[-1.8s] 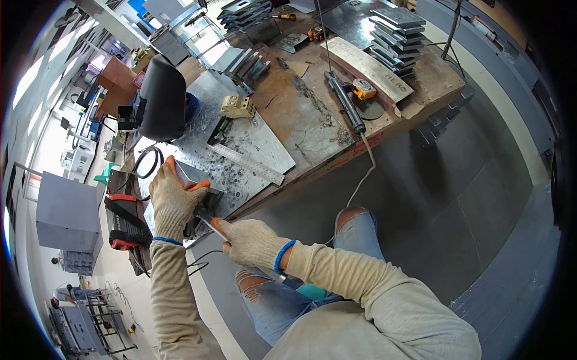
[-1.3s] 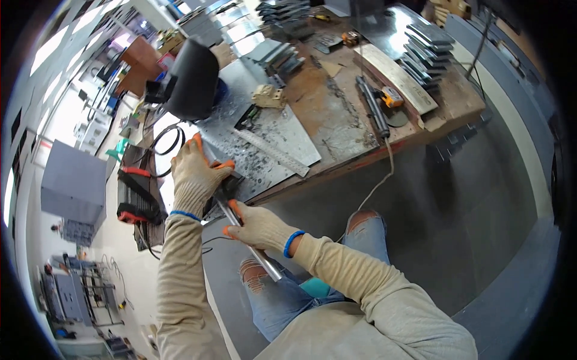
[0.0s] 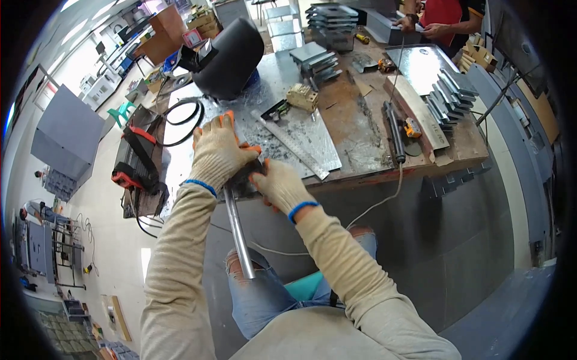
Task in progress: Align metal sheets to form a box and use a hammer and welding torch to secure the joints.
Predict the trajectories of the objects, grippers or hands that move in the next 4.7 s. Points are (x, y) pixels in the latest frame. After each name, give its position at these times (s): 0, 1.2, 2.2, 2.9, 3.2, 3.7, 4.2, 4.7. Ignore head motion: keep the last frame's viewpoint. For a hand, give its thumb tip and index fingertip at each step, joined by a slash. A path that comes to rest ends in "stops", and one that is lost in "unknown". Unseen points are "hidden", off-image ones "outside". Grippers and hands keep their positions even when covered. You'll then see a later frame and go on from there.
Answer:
steel claw hammer: (234, 219) (234, 219) (241, 212) (240, 216) (241, 210) (243, 207) (240, 215) (250, 210)
folded sheet metal box: (230, 160) (234, 154) (233, 153) (233, 155) (234, 154) (236, 152) (234, 153) (236, 147)
right hand: (254, 177)/(262, 174) (256, 160)/(271, 161) (232, 219)/(238, 220) (234, 224)/(233, 220) (235, 217)/(239, 217) (236, 214)/(239, 213) (236, 223)/(238, 222) (241, 214)/(241, 211)

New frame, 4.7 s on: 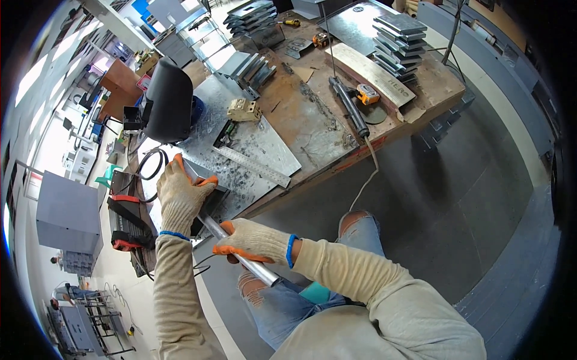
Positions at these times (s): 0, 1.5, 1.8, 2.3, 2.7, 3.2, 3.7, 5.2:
steel claw hammer: (230, 242) (286, 199) (276, 211) (275, 216) (282, 210) (286, 212) (283, 214) (280, 173)
folded sheet metal box: (198, 187) (196, 189) (196, 190) (197, 190) (195, 191) (196, 191) (194, 192) (186, 198)
left hand: (215, 181)/(180, 169) (215, 180)/(177, 165) (214, 183)/(177, 164) (215, 183)/(176, 164) (215, 181)/(176, 162) (215, 184)/(180, 164) (220, 179)/(184, 162) (229, 193)/(216, 207)
right hand: (218, 251)/(221, 246) (276, 200)/(272, 182) (263, 208)/(259, 199) (263, 212)/(258, 207) (272, 211)/(270, 194) (270, 218)/(268, 200) (265, 207)/(263, 210) (264, 169)/(263, 170)

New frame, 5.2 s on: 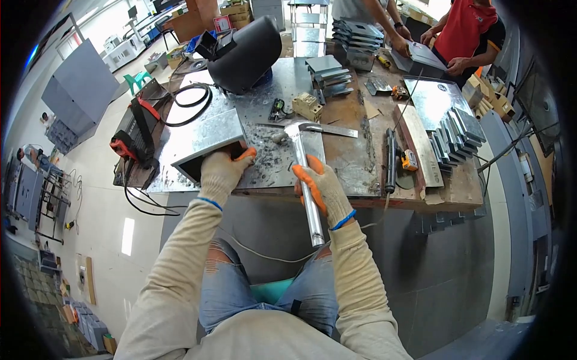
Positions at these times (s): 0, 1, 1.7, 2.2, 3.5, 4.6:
steel claw hammer: (305, 178) (302, 180) (300, 181) (298, 182) (300, 184) (287, 210)
left hand: (250, 166)/(229, 171) (256, 170)/(240, 169) (257, 166)/(241, 166) (256, 167)/(239, 166) (239, 169)/(240, 160) (243, 168)/(243, 162)
right hand: (298, 167)/(294, 167) (293, 177)/(300, 163) (290, 179)/(297, 162) (290, 180)/(296, 162) (291, 176)/(293, 162) (284, 201)/(277, 196)

